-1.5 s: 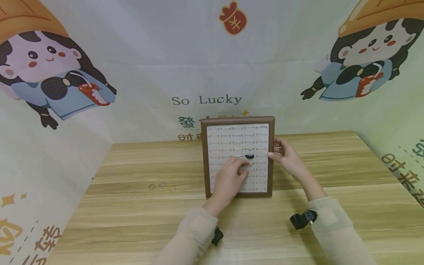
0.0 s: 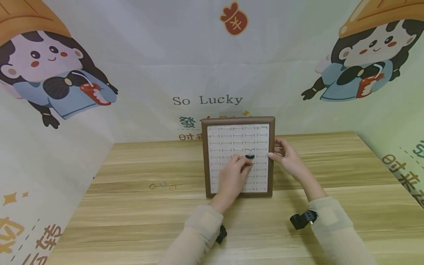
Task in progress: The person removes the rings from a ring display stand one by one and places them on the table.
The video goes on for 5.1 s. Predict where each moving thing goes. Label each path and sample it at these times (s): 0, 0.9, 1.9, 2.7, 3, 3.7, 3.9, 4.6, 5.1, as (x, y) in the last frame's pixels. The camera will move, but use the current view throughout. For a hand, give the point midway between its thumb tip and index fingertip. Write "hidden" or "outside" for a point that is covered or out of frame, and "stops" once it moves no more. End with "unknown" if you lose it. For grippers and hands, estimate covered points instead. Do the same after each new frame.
small gold ring: (251, 163) (251, 163) (250, 164) (247, 162) (236, 158) (187, 157) (178, 158) (151, 171) (141, 185)
left hand: (244, 163) (243, 162) (243, 162) (238, 160) (226, 158) (182, 157) (174, 158) (149, 169) (139, 181)

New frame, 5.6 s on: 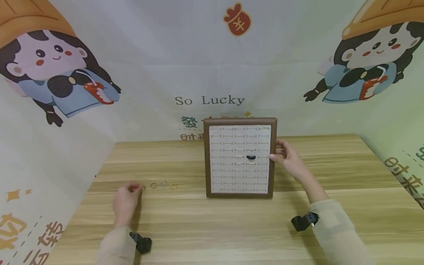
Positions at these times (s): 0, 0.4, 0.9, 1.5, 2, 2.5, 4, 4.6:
left hand: (141, 183) (142, 183) (143, 178) (167, 157) (188, 146) (216, 148) (242, 157) (247, 156)

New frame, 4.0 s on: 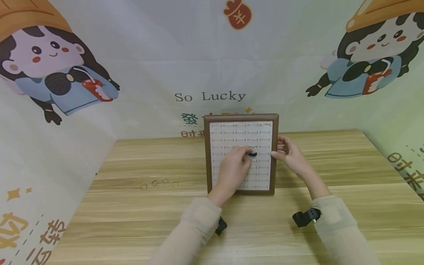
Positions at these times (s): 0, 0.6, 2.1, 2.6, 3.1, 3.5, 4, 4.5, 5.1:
thick black ring: (252, 154) (253, 154) (252, 154) (253, 152) (243, 152) (222, 151) (199, 152) (171, 158) (142, 171)
left hand: (244, 154) (248, 153) (242, 155) (244, 151) (234, 150) (215, 149) (193, 151) (168, 156) (142, 167)

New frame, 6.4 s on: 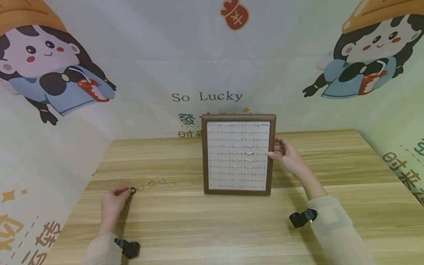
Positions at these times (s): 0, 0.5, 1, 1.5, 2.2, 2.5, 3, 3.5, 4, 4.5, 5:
left hand: (131, 185) (134, 179) (152, 161) (172, 151) (201, 148) (214, 149) (229, 151) (237, 151) (242, 149) stops

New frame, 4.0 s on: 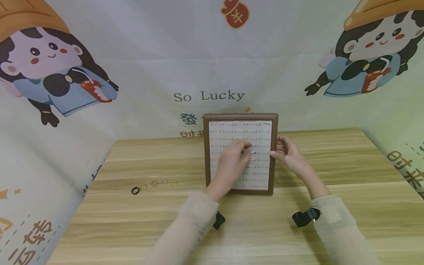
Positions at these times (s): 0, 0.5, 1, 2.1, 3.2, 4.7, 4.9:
thin silver ring: (252, 146) (252, 145) (252, 146) (251, 145) (242, 146) (165, 152) (157, 155)
left hand: (244, 148) (245, 147) (245, 148) (243, 145) (233, 147) (163, 151) (155, 154)

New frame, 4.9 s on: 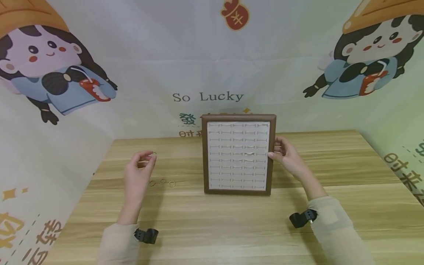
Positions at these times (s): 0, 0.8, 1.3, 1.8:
thin silver ring: (155, 155) (123, 176) (120, 190) (123, 192)
left hand: (154, 154) (123, 173) (120, 185) (123, 187)

